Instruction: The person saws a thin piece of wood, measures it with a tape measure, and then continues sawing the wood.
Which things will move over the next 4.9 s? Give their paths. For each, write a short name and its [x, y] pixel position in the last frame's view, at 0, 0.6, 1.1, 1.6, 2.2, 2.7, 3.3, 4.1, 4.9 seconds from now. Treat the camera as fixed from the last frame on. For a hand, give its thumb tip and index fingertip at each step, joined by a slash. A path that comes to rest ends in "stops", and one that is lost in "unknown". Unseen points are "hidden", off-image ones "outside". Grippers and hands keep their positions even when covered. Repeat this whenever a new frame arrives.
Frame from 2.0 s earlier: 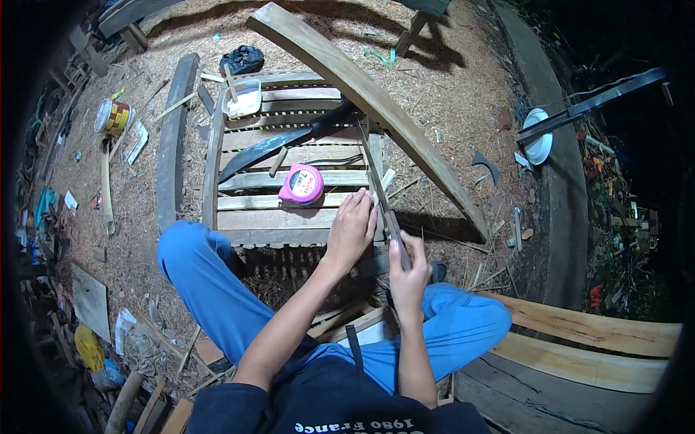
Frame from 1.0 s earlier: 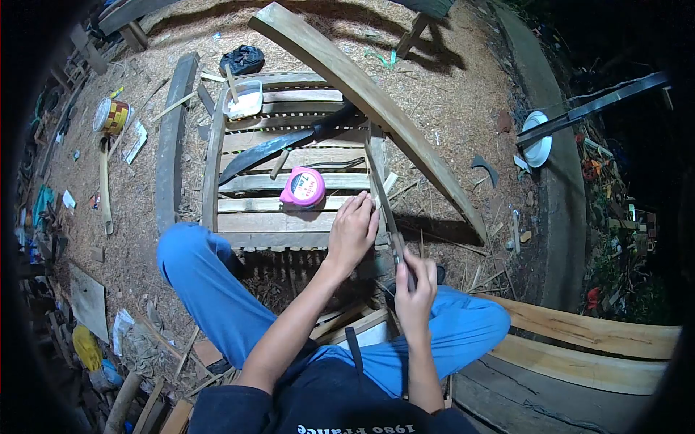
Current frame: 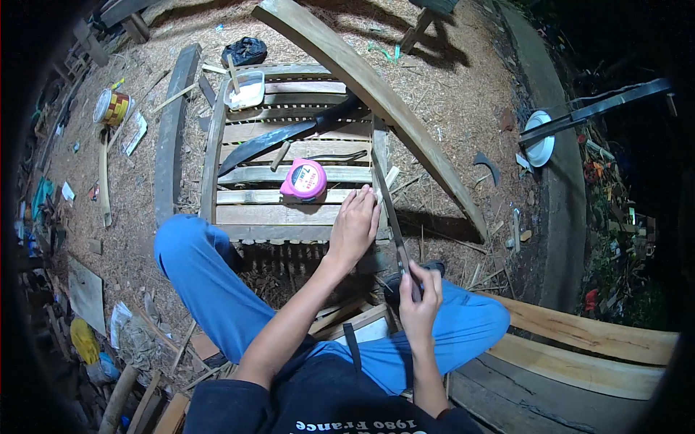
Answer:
hand saw with brown handle: [395, 230] [388, 196] [394, 218] [402, 244] [392, 205] [389, 198] [398, 231] [390, 209] [391, 209]
right hand: [407, 274]/[411, 259] [402, 235]/[405, 220] [407, 260]/[411, 246] [412, 286]/[417, 274] [404, 244]/[408, 232] [402, 235]/[406, 222] [411, 274]/[416, 260] [402, 251]/[407, 239] [404, 255]/[409, 242]

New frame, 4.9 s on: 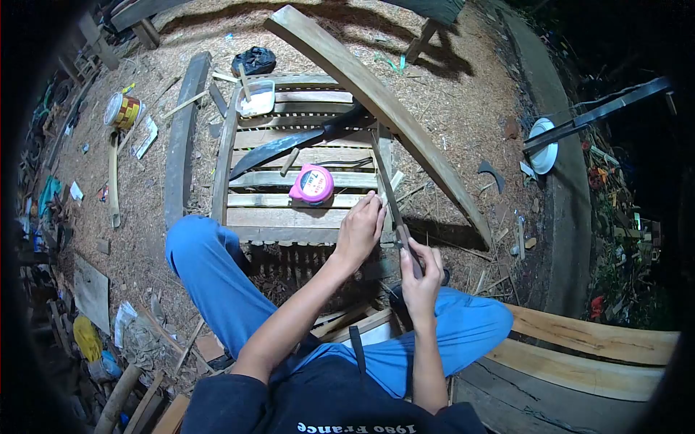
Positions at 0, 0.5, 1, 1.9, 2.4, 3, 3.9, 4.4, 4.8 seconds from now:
hand saw with brown handle: [395, 213] [400, 224] [405, 244] [405, 247] [403, 241] [393, 209] [394, 208] [397, 217] [395, 210]
right hand: [408, 257]/[413, 244] [411, 263]/[416, 251] [413, 284]/[420, 271] [417, 290]/[420, 279] [413, 282]/[419, 272] [402, 249]/[408, 235] [406, 246]/[410, 233] [407, 258]/[413, 245] [406, 251]/[412, 237]

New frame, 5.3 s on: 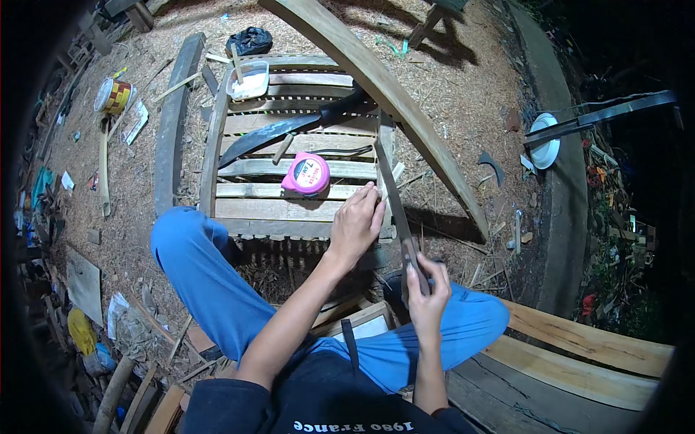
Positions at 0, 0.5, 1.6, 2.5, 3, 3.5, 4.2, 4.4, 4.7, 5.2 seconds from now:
hand saw with brown handle: [402, 226] [404, 245] [404, 241] [396, 209] [403, 237] [401, 227] [386, 185] [336, 145] [320, 141] [325, 150]
thin pale wood strip: [396, 174] [395, 174] [396, 175] [394, 176] [395, 175] [396, 175] [279, 163] [214, 208] [231, 182] [279, 194]
left hand: [382, 201]/[376, 192] [381, 200]/[375, 193] [381, 197]/[376, 181] [382, 199]/[377, 183] [382, 198]/[377, 186] [384, 201]/[378, 193] [289, 153]/[288, 144] [268, 162]/[264, 156] [298, 158]/[301, 141] [310, 197]/[322, 188]
right hand: [410, 268]/[416, 253] [411, 284]/[418, 270] [410, 284]/[418, 270] [406, 252]/[413, 240] [412, 278]/[418, 266] [411, 273]/[418, 263] [385, 214]/[390, 196] [358, 197]/[355, 180] [342, 196]/[344, 181] [362, 198]/[365, 184]

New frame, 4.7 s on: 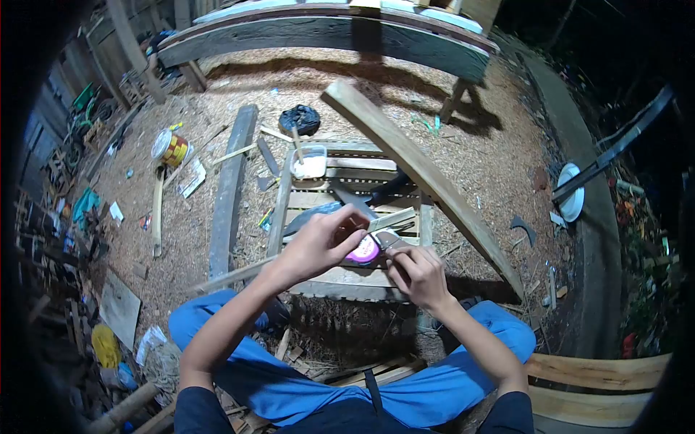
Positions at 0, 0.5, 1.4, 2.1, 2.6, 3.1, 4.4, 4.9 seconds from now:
thin pale wood strip: [309, 248] [346, 260] [316, 263] [301, 262] [292, 269] [294, 258] [284, 259] [291, 261]
left hand: [363, 234]/[363, 221] [369, 264]/[379, 257] [361, 269]/[359, 255] [343, 259]/[350, 247] [353, 272]/[351, 262] [354, 269]/[357, 257] [355, 277]/[352, 264] [362, 282]/[353, 270]
right hand: [392, 264]/[394, 252] [409, 265]/[411, 254] [388, 260]/[386, 251] [380, 257]/[382, 241] [378, 266]/[375, 254] [373, 268]/[372, 259] [370, 272]/[378, 277] [373, 269]/[383, 282]

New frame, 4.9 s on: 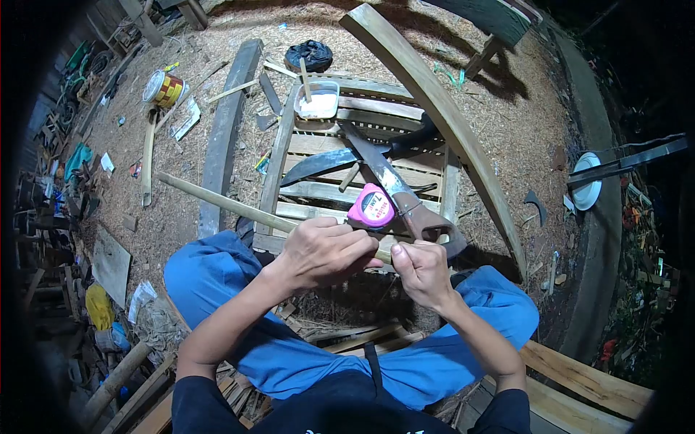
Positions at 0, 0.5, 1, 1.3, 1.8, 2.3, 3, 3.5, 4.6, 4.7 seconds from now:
hand saw with brown handle: [393, 182] [393, 182] [393, 182] [393, 182] [393, 182] [402, 185] [457, 229] [475, 247] [464, 263] [465, 266]
thin pale wood strip: [288, 227] [290, 226] [291, 225] [291, 227] [297, 230] [294, 215] [319, 241] [369, 269] [390, 272] [391, 273]
left hand: [376, 260]/[366, 244] [372, 266]/[365, 248] [369, 240]/[357, 231] [373, 253]/[361, 243] [367, 269]/[358, 257] [357, 247]/[367, 231] [379, 249]/[398, 244] [420, 252]/[438, 234] [450, 247]/[452, 235] [451, 245]/[453, 233]
right hand: [392, 245]/[400, 260] [387, 252]/[393, 269] [387, 240]/[400, 235] [385, 252]/[398, 251] [381, 270]/[391, 279] [413, 239]/[425, 222] [466, 275]/[477, 263] [469, 306]/[474, 302] [456, 317]/[469, 310] [456, 320]/[470, 311]

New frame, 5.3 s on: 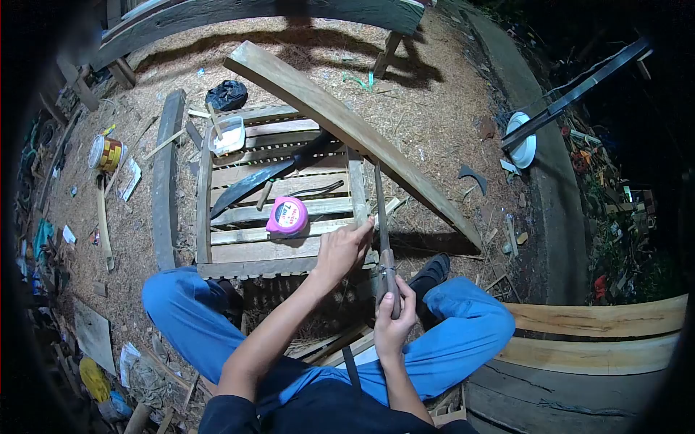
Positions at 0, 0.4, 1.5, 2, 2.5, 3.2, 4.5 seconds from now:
hand saw with brown handle: [386, 243] [381, 241] [383, 253] [389, 251] [384, 236] [388, 230] [386, 278]
thin pale wood strip: [326, 258] [326, 266] [322, 276] [381, 214] [386, 207] [380, 211] [388, 209]
right hand: [387, 290]/[398, 276] [383, 290]/[391, 277] [385, 299]/[398, 278] [394, 300]/[407, 280] [388, 280]/[396, 261] [395, 273]/[403, 255] [388, 326]/[396, 309]

